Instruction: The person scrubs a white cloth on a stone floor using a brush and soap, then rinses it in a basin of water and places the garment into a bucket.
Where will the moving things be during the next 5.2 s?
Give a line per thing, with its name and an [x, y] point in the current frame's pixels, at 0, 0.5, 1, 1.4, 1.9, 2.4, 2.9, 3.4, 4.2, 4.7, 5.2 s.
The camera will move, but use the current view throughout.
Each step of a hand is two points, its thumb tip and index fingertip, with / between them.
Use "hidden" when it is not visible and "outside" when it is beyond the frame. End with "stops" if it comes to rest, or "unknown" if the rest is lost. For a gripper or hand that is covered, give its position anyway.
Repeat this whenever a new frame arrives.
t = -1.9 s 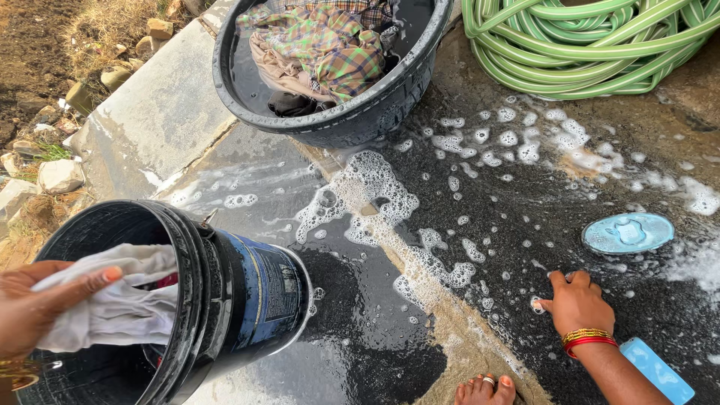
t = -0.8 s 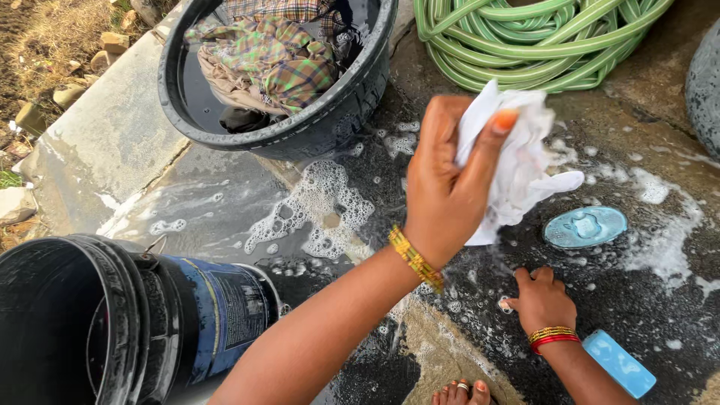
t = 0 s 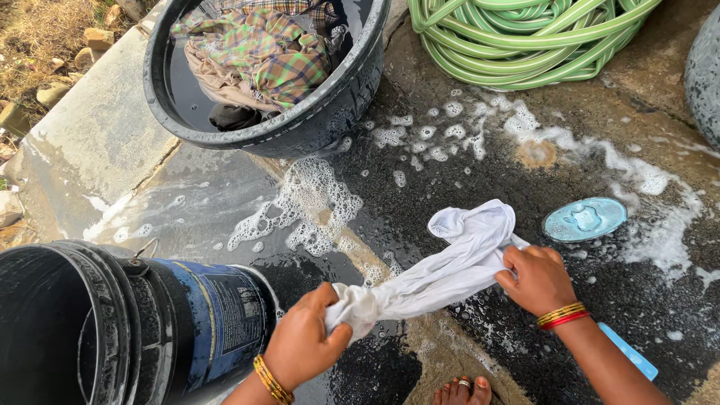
white cloth garment: [444, 268] [478, 289] [468, 216] [505, 149] [469, 223] [476, 238] [472, 234] [474, 232] [482, 232] stops
blue rectangular soap bar: [630, 352] [630, 352] [630, 352] [630, 352] [630, 352] [630, 352] [606, 334] [614, 316] [398, 262] [509, 205] [349, 258]
left hand: [352, 331]/[338, 307] [308, 309]/[305, 276] [204, 222]/[176, 215] [232, 286]/[235, 251] [327, 347]/[319, 341] [359, 335]/[354, 310] [369, 328]/[368, 322] [381, 334]/[368, 294] [348, 299]/[320, 263] [366, 322]/[314, 268] [364, 323]/[316, 268]
right hand: [502, 273]/[512, 267] [571, 257]/[581, 237] [629, 194]/[618, 178] [650, 200]/[630, 195] [601, 273]/[590, 271] [582, 317]/[606, 301] [600, 357]/[592, 322] [616, 331]/[620, 301] [397, 276]/[403, 240] [493, 216]/[494, 196] [368, 270]/[349, 265]

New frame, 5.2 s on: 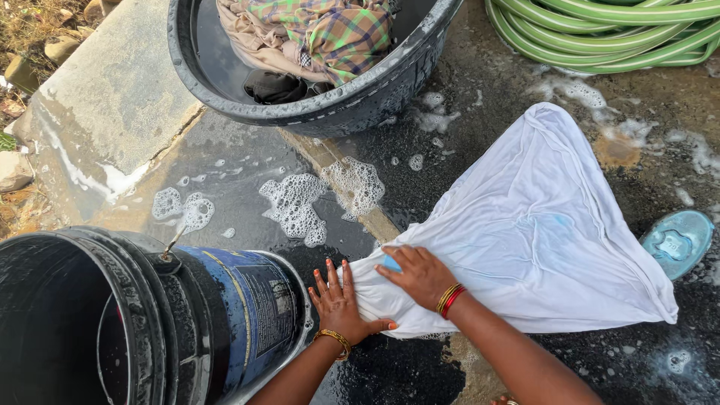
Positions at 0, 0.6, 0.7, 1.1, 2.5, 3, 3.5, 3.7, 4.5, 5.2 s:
white cloth garment: [534, 239] [537, 244] [536, 242] [511, 257] [535, 248] [527, 247] [529, 245] [540, 246] [539, 242] [535, 240]
blue rectangular soap bar: [391, 263] [363, 281] [377, 263] [521, 181] [572, 314] [654, 359] stops
light blue oval scrub brush: [676, 244] [676, 244] [676, 244] [676, 244] [676, 244] [679, 243] [483, 283] [388, 302] [385, 301] [392, 294]
left hand: [394, 328]/[343, 263] [394, 333]/[345, 263] [393, 334]/[343, 264] [393, 336]/[345, 264] [389, 342]/[350, 264] [384, 341]/[346, 263] [383, 342]/[345, 265] [378, 339]/[349, 261] stops
right hand: [402, 271]/[381, 264] [383, 284]/[360, 276] [395, 267]/[370, 260] [505, 189]/[505, 171] [568, 324]/[560, 295] [643, 252]/[712, 245] unknown

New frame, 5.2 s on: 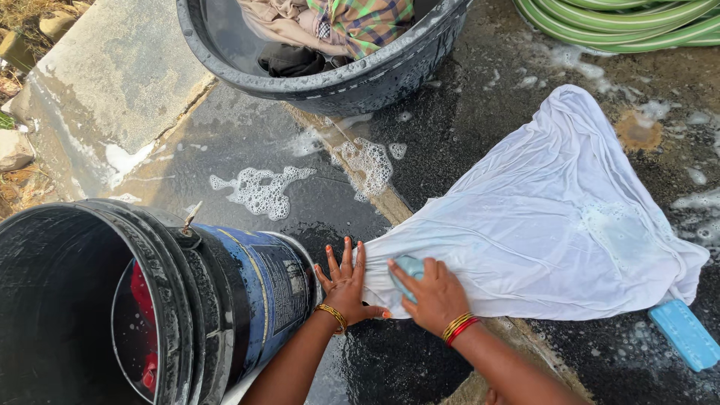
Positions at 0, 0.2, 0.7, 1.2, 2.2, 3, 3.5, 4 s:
white cloth garment: [549, 223] [535, 224] [554, 220] [556, 222] [557, 199] [539, 222] [555, 224] [556, 219]
light blue oval scrub brush: [407, 276] [583, 228] [399, 248] [400, 250] [525, 221] [649, 213] [478, 281] [418, 276]
right hand: [407, 302]/[395, 264] [553, 249]/[564, 210] [400, 270]/[388, 236] [403, 266]/[395, 225] [508, 247]/[507, 208] [600, 228]/[630, 187] [469, 302]/[460, 264] [427, 288]/[418, 254]

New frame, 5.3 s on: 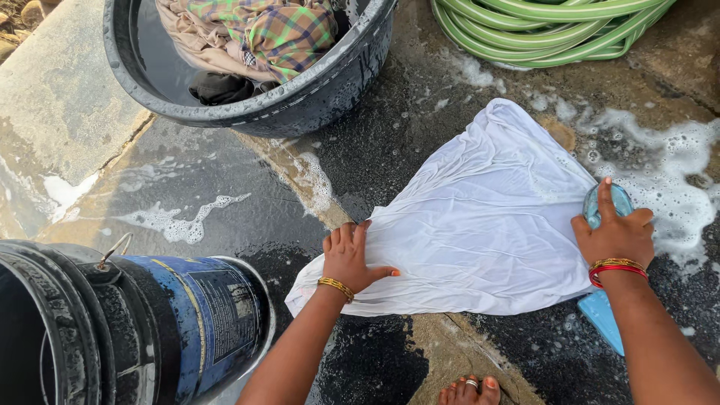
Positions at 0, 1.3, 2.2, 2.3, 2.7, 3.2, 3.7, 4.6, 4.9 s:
white cloth garment: [478, 225] [462, 278] [476, 256] [487, 249] [487, 249] [479, 258] [448, 270] [452, 267] [462, 256]
light blue oval scrub brush: [606, 205] [448, 179] [374, 312] [396, 265] [421, 223] [560, 164] [484, 277] [546, 246] [437, 300]
left hand: [397, 277]/[363, 225] [365, 363]/[362, 357] [366, 359]/[361, 354] [366, 359]/[361, 353] [367, 361]/[359, 355] [373, 362]/[360, 354] [370, 358]/[358, 350] [366, 363]/[352, 354] [365, 361]/[352, 353]
right hand: [573, 219]/[604, 181] [439, 206]/[438, 171] [386, 331]/[363, 298] [407, 286]/[386, 256] [422, 249]/[416, 213] [532, 187]/[546, 151] [480, 302]/[462, 267] [518, 273]/[524, 236] [440, 326]/[417, 291]

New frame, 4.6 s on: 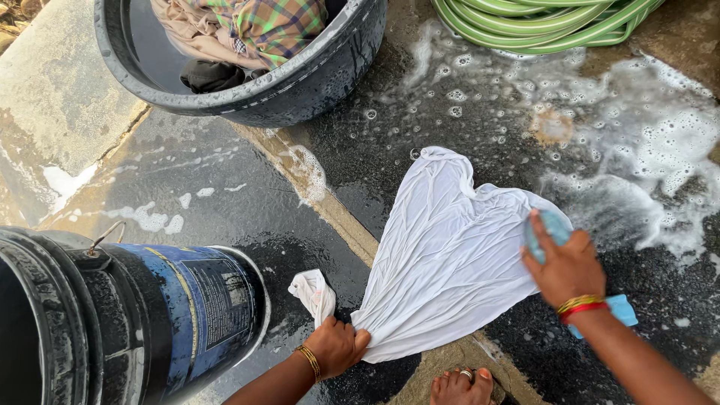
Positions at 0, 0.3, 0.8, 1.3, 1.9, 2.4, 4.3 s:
white cloth garment: [452, 256] [462, 245] [460, 248] [455, 256] [459, 259] [458, 258] [453, 251]
light blue oval scrub brush: [546, 233] [436, 289] [412, 294] [483, 192] [454, 150] [458, 176] [698, 217]
right hand: [518, 261]/[525, 224] [440, 315]/[417, 281] [419, 308]/[407, 273] [462, 218]/[466, 182] [435, 179]/[438, 142] [453, 207]/[447, 172] [536, 191]/[563, 162]

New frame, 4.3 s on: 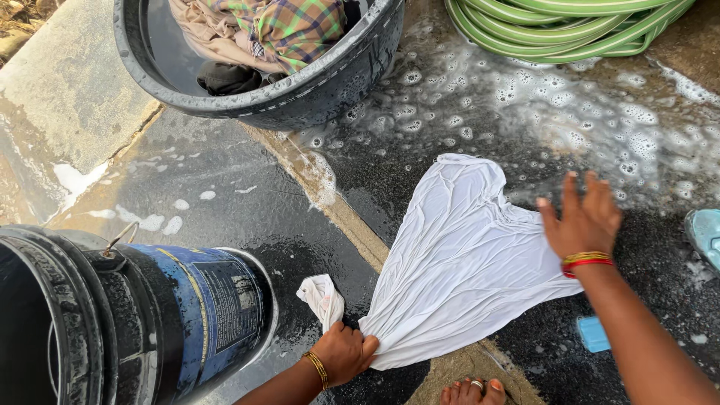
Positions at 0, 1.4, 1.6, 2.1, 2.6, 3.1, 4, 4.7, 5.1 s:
white cloth garment: [459, 261] [500, 140] [480, 209] [484, 227] [484, 234] [499, 231] [473, 242] [468, 249] [485, 238]
light blue oval scrub brush: [705, 236] [705, 236] [705, 236] [705, 236] [702, 221] [407, 258] [492, 157] [466, 173] [506, 169]
left hand: [374, 360]/[360, 348] [322, 290]/[334, 272] [352, 323]/[366, 315] [355, 367]/[354, 342] [376, 334]/[346, 278] [375, 344]/[336, 277] [374, 353]/[332, 278] stops
right hand: [544, 204]/[572, 176] [706, 161]/[697, 151] [654, 240]/[639, 234] [679, 263]/[664, 257] [645, 225]/[696, 200] [412, 276]/[395, 248] [468, 182]/[479, 146] [448, 201]/[456, 164] [493, 194]/[498, 159]

